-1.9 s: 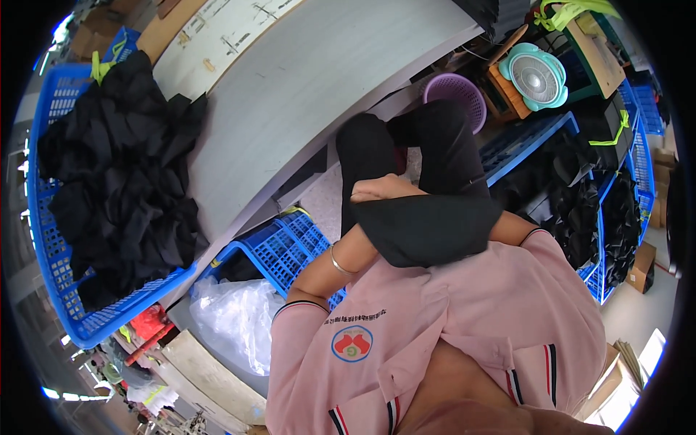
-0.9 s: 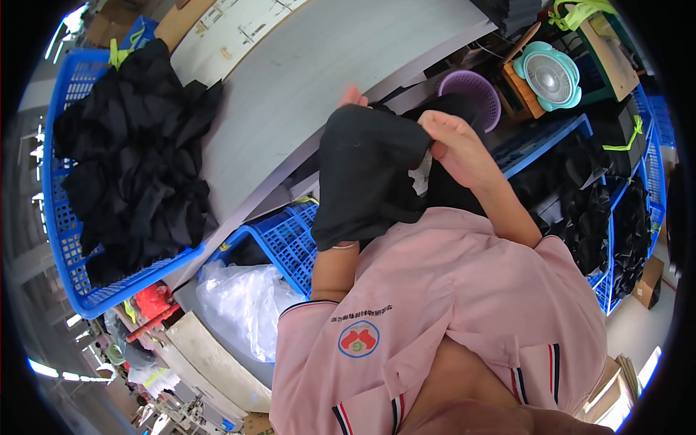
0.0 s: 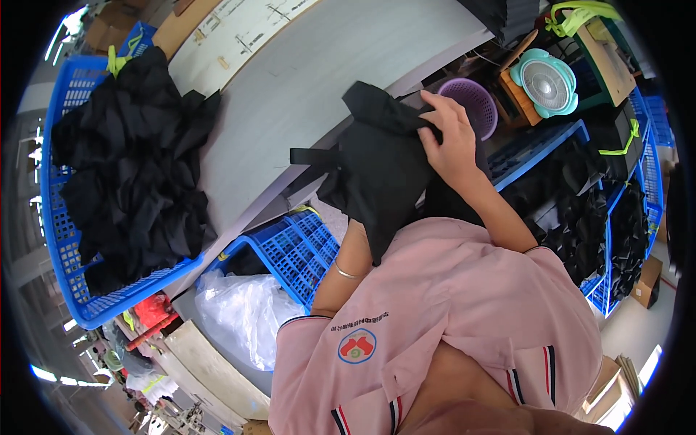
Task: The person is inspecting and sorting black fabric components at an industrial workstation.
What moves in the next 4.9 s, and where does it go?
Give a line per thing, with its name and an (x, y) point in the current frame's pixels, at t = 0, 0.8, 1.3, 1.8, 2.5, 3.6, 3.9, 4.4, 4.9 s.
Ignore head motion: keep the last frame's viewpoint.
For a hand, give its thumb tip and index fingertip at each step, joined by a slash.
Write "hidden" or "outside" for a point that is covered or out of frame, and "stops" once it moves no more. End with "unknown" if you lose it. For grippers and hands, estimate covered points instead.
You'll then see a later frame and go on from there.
black fabric sleeve with loop: (377, 169) (358, 157) (337, 54) (343, 44) (336, 47) (329, 47) (333, 53) (329, 47) (327, 53)
left hand: (389, 150)/(377, 123) (342, 148)/(344, 128) (348, 130)/(344, 115) (337, 78)/(339, 69) (326, 80)/(316, 67) (332, 72)/(336, 55) (323, 80)/(301, 66) (353, 92)/(340, 85) (322, 105)/(310, 97)
right hand: (421, 127)/(421, 94) (427, 146)/(418, 145) (410, 18)/(410, 5) (365, 75)/(361, 66) (363, 74)/(367, 68) (352, 118)/(341, 94) (366, 101)/(357, 75) (357, 91)/(351, 62) (371, 58)/(368, 54)

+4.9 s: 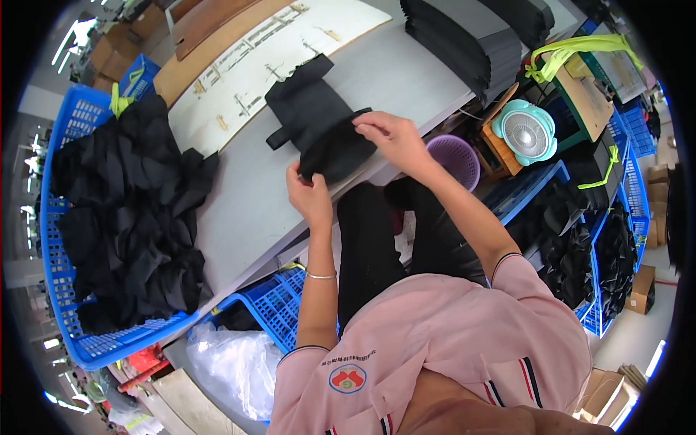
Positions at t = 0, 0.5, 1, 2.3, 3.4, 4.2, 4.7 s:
black fabric sleeve with loop: (321, 122) (324, 125) (324, 125) (322, 115) (393, 131) (403, 144) (400, 147)
dark gray stiffener sheet: hidden (455, 10) (420, 147) (384, 181) (415, 223) (427, 217) (426, 220)
left hand: (315, 174)/(303, 165) (311, 167)/(302, 165) (409, 189)/(430, 185) (320, 171)/(317, 149) (390, 203)/(369, 168) (401, 208)/(403, 182) (405, 216)/(402, 185)
right hand: (363, 130)/(360, 125) (461, 21)/(464, 17) (429, 197)/(435, 195) (418, 210)/(409, 182) (416, 172)/(406, 167) (425, 173)/(413, 160) (422, 173)/(408, 164)

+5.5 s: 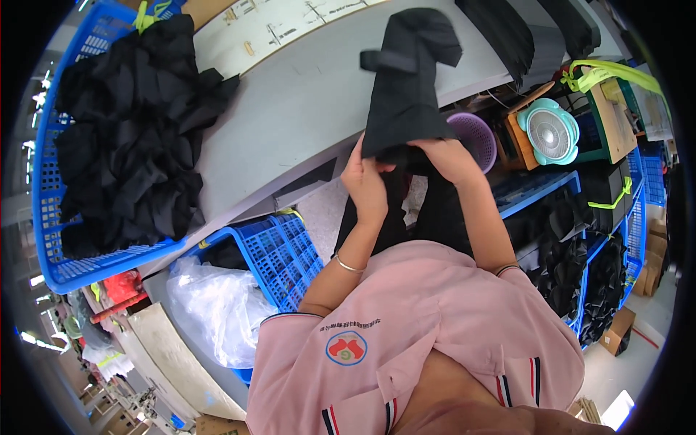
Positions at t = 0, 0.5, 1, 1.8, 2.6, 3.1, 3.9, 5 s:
black fabric sleeve with loop: (408, 89) (405, 73) (374, 94) (423, 184) (495, 209) hidden hidden hidden
black fabric sleeve with loop: hidden hidden hidden hidden hidden hidden (181, 91) (454, 149)
left hand: (370, 148)/(370, 129) (399, 157)/(405, 168) (357, 159)/(347, 152) (387, 175)/(381, 167) (473, 211)/(476, 168) unknown
right hand: (416, 129)/(417, 112) (385, 145)/(376, 117) (375, 163)/(367, 148) (454, 178)/(451, 177) (517, 214)/(522, 213) (494, 241)/(504, 233) (496, 187)/(497, 181) (449, 186)/(448, 176)

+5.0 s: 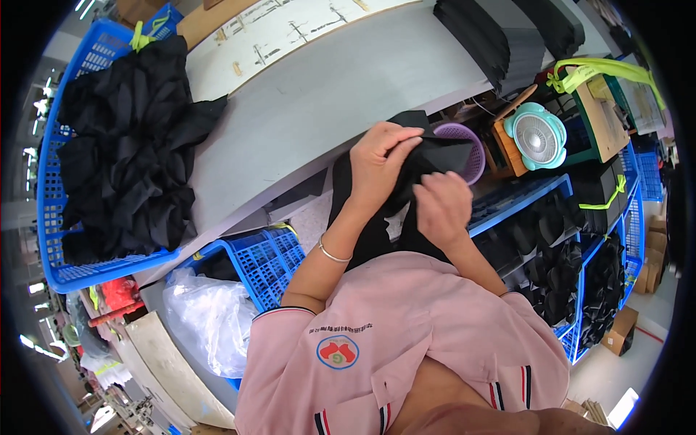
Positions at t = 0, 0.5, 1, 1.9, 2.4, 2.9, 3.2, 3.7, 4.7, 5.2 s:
black fabric sleeve with loop: (426, 158) (401, 171) (426, 187) (372, 197) (370, 221) (405, 232) (416, 239) (333, 215) (358, 206) (351, 198)
left hand: (414, 141)/(417, 130) (457, 225)/(464, 218) (459, 263)/(464, 257) (333, 157)/(337, 159) (360, 148)/(365, 148) (380, 192)/(392, 191) (401, 216)/(416, 210) (328, 130)/(347, 114) (354, 169)/(355, 151) (358, 171)/(361, 153)
right hand: (424, 194)/(421, 185) (417, 164)/(412, 146) (411, 175)/(407, 156) (376, 234)/(373, 231) (413, 205)/(428, 178) (394, 175)/(385, 176) (352, 199)/(351, 205) (378, 205)/(374, 207) (419, 159)/(408, 163) (400, 173)/(403, 140)

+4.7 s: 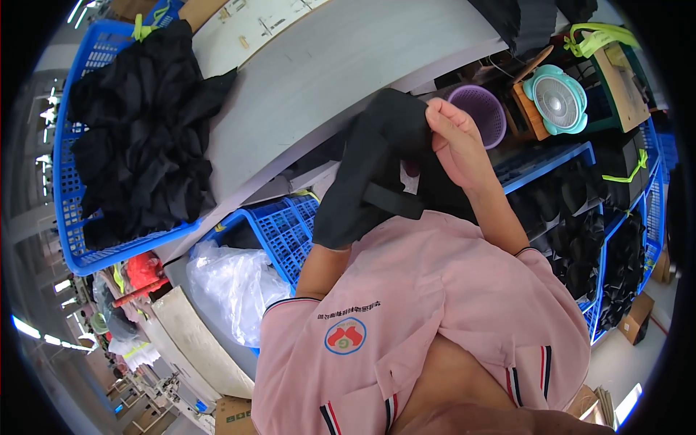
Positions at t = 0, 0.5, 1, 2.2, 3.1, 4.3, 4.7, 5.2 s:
black fabric sleeve with loop: (372, 163) (365, 155) (341, 106) (358, 45) (349, 34) stops
dark gray stiffener sheet: hidden hidden hidden hidden outside outside (453, 62) (440, 100)
left hand: (367, 128)/(368, 110) (372, 129)/(374, 112) (317, 120)/(326, 106) (341, 72)/(341, 59) (337, 87)/(314, 66) (322, 68)/(321, 64) (422, 109)/(445, 116) (415, 108)/(466, 110)
right hand: (431, 113)/(420, 118) (414, 129)/(414, 95) (410, 74)/(410, 68) (403, 54)/(388, 58) (410, 68)/(411, 45) (475, 38)/(472, 30) (456, 106)/(464, 104) (464, 179)/(458, 167)

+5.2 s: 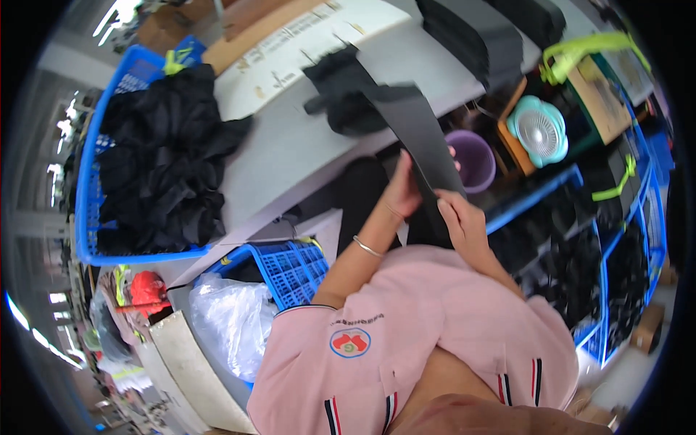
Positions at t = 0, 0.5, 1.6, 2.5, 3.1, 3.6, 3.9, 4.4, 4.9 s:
black fabric sleeve with loop: (345, 91) (345, 91) (338, 90) (384, 114) (393, 120) (394, 106) (354, 114) (358, 94) (357, 117)
dark gray stiffener sheet: (419, 139) (384, 175) (389, 147) (400, 176) (409, 176) hidden hidden hidden hidden
left hand: (398, 148)/(443, 147) (369, 162)/(392, 166) (374, 139)/(381, 132) (392, 172)/(355, 134) (389, 173)/(385, 137) (377, 176)/(365, 147) (344, 171)/(341, 158) (373, 164)/(379, 157) (354, 174)/(338, 167)
right hand: (443, 206)/(438, 197) (417, 202)/(425, 192) (399, 163)/(389, 137) (405, 130)/(399, 121) (415, 135)/(403, 128) (396, 142)/(403, 125) (373, 158)/(361, 138) (370, 167)/(369, 159) (351, 166)/(357, 159)

